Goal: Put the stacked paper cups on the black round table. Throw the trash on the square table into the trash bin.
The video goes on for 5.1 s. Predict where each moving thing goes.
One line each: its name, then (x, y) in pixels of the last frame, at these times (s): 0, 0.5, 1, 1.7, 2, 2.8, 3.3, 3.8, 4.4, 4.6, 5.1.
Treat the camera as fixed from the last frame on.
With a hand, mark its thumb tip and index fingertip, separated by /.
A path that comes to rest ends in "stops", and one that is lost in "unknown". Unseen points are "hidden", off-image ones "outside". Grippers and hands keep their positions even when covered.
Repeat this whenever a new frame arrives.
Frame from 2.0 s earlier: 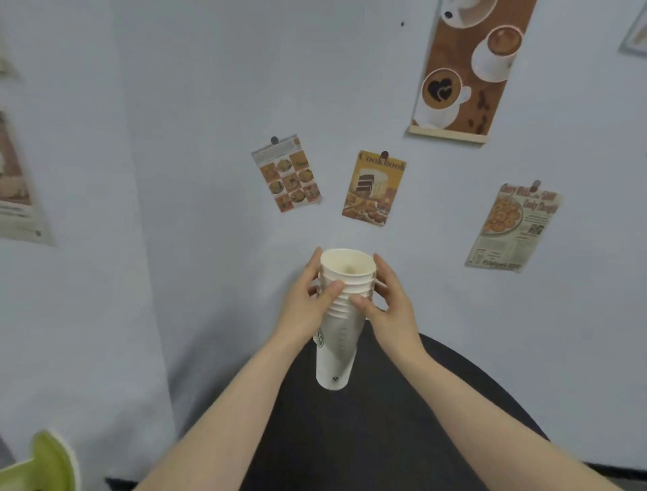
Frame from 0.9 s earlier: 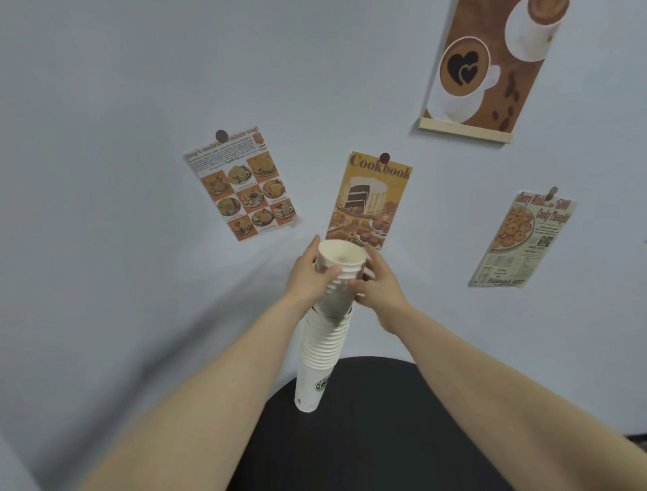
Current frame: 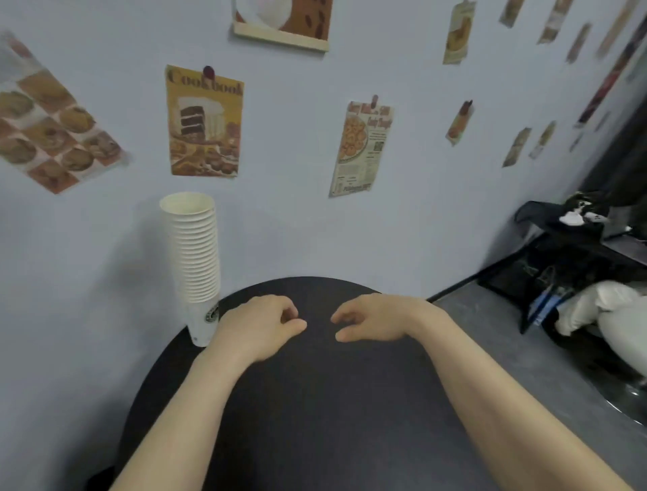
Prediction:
left hand: (308, 319)/(300, 313) outside unknown
right hand: (335, 333)/(330, 318) outside unknown

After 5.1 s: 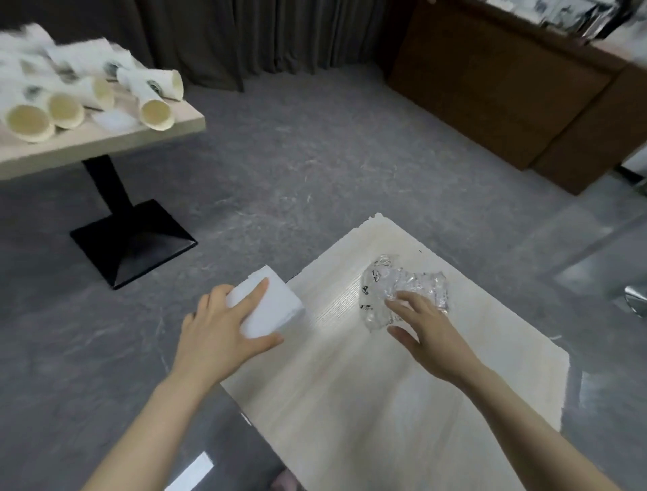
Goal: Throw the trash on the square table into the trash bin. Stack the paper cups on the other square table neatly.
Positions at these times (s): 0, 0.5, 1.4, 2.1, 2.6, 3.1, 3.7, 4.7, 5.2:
white foam block: (265, 304) outside hidden hidden hidden hidden hidden hidden hidden
crumpled clear plastic wrapper: (400, 294) (108, 384) hidden hidden hidden hidden outside hidden hidden
left hand: (282, 331)/(263, 273) outside unknown
right hand: (389, 327)/(386, 301) (106, 443)/(95, 399) unknown

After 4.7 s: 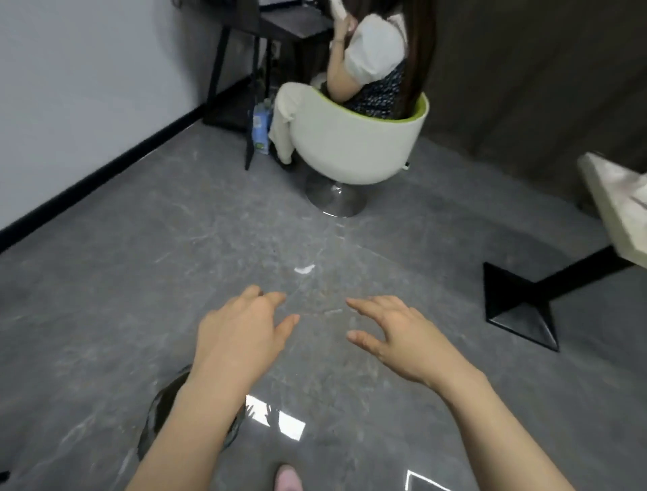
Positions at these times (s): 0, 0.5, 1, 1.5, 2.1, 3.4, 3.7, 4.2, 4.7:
left hand: (300, 304)/(290, 282) (618, 392)/(583, 344) outside outside outside outside outside outside outside
right hand: (345, 326)/(343, 289) outside outside outside outside outside outside outside outside

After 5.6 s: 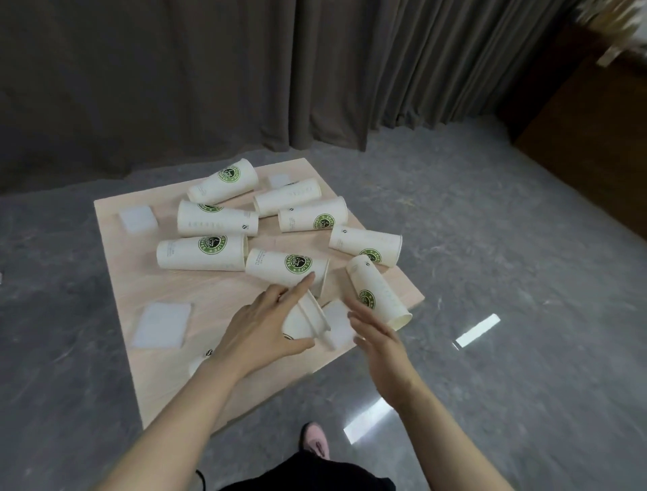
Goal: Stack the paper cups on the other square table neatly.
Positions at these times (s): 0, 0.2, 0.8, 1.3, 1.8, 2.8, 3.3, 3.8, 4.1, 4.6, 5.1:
white paper cup with green logo: (268, 334) (265, 331) (268, 325) (239, 325) (223, 335) (234, 329) (284, 305) (306, 303) (296, 306) stops
white paper cup with green logo: (307, 315) (304, 311) (304, 309) (287, 306) (272, 316) hidden hidden hidden hidden hidden hidden
white paper cup with green logo: (378, 293) (377, 293) (381, 290) (333, 288) (285, 309) (273, 288) (313, 280) hidden hidden hidden hidden
white paper cup with green logo: (288, 268) (288, 268) (288, 268) (288, 268) (288, 268) (310, 252) (337, 255) (336, 266) (326, 270) (321, 273) (319, 263)
white paper cup with green logo: (366, 245) (366, 245) (366, 245) (366, 245) (366, 245) (366, 245) (366, 245) (366, 245) (365, 245) (368, 248) (352, 239)
left hand: (315, 340)/(307, 269) (313, 332)/(301, 263) (313, 333)/(303, 262) (296, 326)/(280, 258) (290, 335)/(270, 259) (289, 311)/(254, 248) (329, 298)/(308, 235) (351, 295)/(327, 232) (339, 299)/(312, 237) (337, 302)/(306, 240) (337, 295)/(306, 233)
right hand: (347, 324)/(341, 301) (381, 328)/(381, 310) (408, 305)/(418, 276) (372, 290)/(367, 260) (283, 316)/(271, 289) (348, 260)/(341, 242) (364, 246)/(353, 231) (357, 259)/(346, 244) (395, 253)/(395, 240) (397, 248)/(395, 236) (396, 215)/(389, 202)

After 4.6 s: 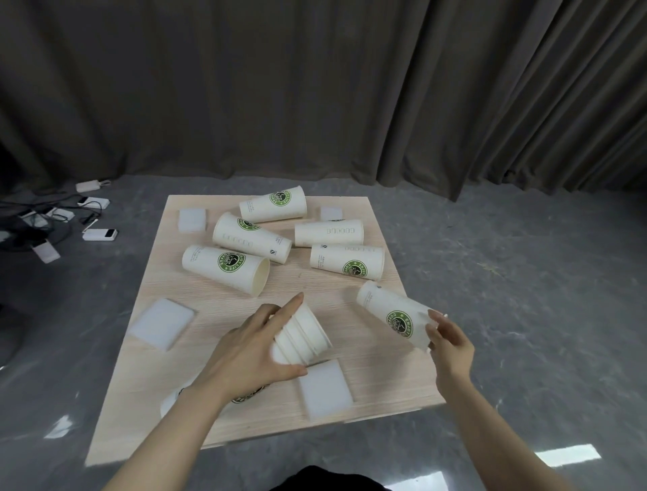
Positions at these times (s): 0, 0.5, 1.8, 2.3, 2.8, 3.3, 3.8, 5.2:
white paper cup with green logo: (236, 368) (235, 365) (58, 393) (58, 361) (66, 315) (82, 295) (145, 289) (216, 298)
white paper cup with green logo: (399, 315) (370, 302) (183, 314) (177, 301) (182, 271) (195, 267) hidden hidden
white paper cup with green logo: (226, 268) (226, 268) (226, 267) (225, 272) (243, 243) (235, 246) (251, 259) (295, 266)
white paper cup with green logo: (348, 261) (348, 261) (348, 261) (348, 261) (348, 261) (348, 261) (348, 261) (356, 238)
left hand: (310, 373)/(297, 290) (311, 365)/(296, 283) (163, 352)/(130, 280) (157, 329)/(129, 263) (157, 296)/(141, 230) (166, 288)/(160, 222) (223, 296)/(218, 219) (281, 296)/(272, 230)
right hand: (426, 328)/(429, 313) (419, 292)/(412, 275) (241, 282)/(238, 267) (246, 269)/(244, 255) (271, 225)/(262, 206) (250, 226)/(243, 210) (245, 256)/(231, 236) (396, 240)/(392, 218)

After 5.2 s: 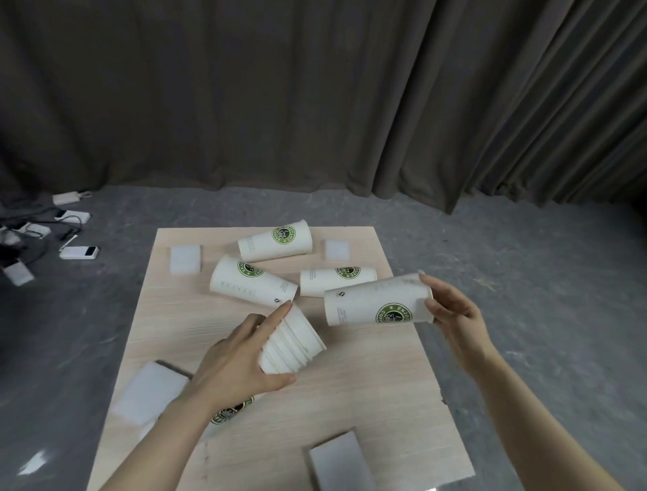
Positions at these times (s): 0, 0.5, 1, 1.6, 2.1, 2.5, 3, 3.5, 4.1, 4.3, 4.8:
white paper cup with green logo: (222, 390) (220, 378) (232, 382) (218, 387) (209, 389) (208, 386) (177, 400) (104, 449) outside (72, 476) (89, 467)
white paper cup with green logo: (379, 302) (337, 309) (315, 335) (300, 327) (288, 324) (289, 320) hidden hidden hidden hidden hidden
white paper cup with green logo: (338, 279) (338, 279) (338, 279) (338, 286) (355, 289) (346, 279) (266, 302) (175, 325) (129, 345) (142, 338) (168, 339)
white paper cup with green logo: (253, 282) (253, 282) (253, 282) (253, 282) (253, 282) (253, 282) (253, 282) (253, 282) (264, 291) (250, 297) (257, 275)
left hand: (297, 379)/(285, 298) (298, 371)/(287, 289) (314, 380)/(301, 295) (297, 370)/(279, 292) (287, 367)/(268, 292) (288, 365)/(267, 288) (263, 368)/(234, 290) (194, 384)/(143, 315) (156, 406)/(92, 337) (168, 399)/(104, 331) (192, 396)/(139, 322)
right hand: (423, 303)/(419, 279) (369, 305)/(359, 283) (321, 341)/(312, 320) (366, 299)/(362, 283) (387, 289)/(383, 273) (392, 270)/(382, 253) (294, 294)/(275, 282) (215, 276)/(198, 264) (225, 266)/(211, 291) (237, 255)/(214, 269) (287, 239)/(265, 227)

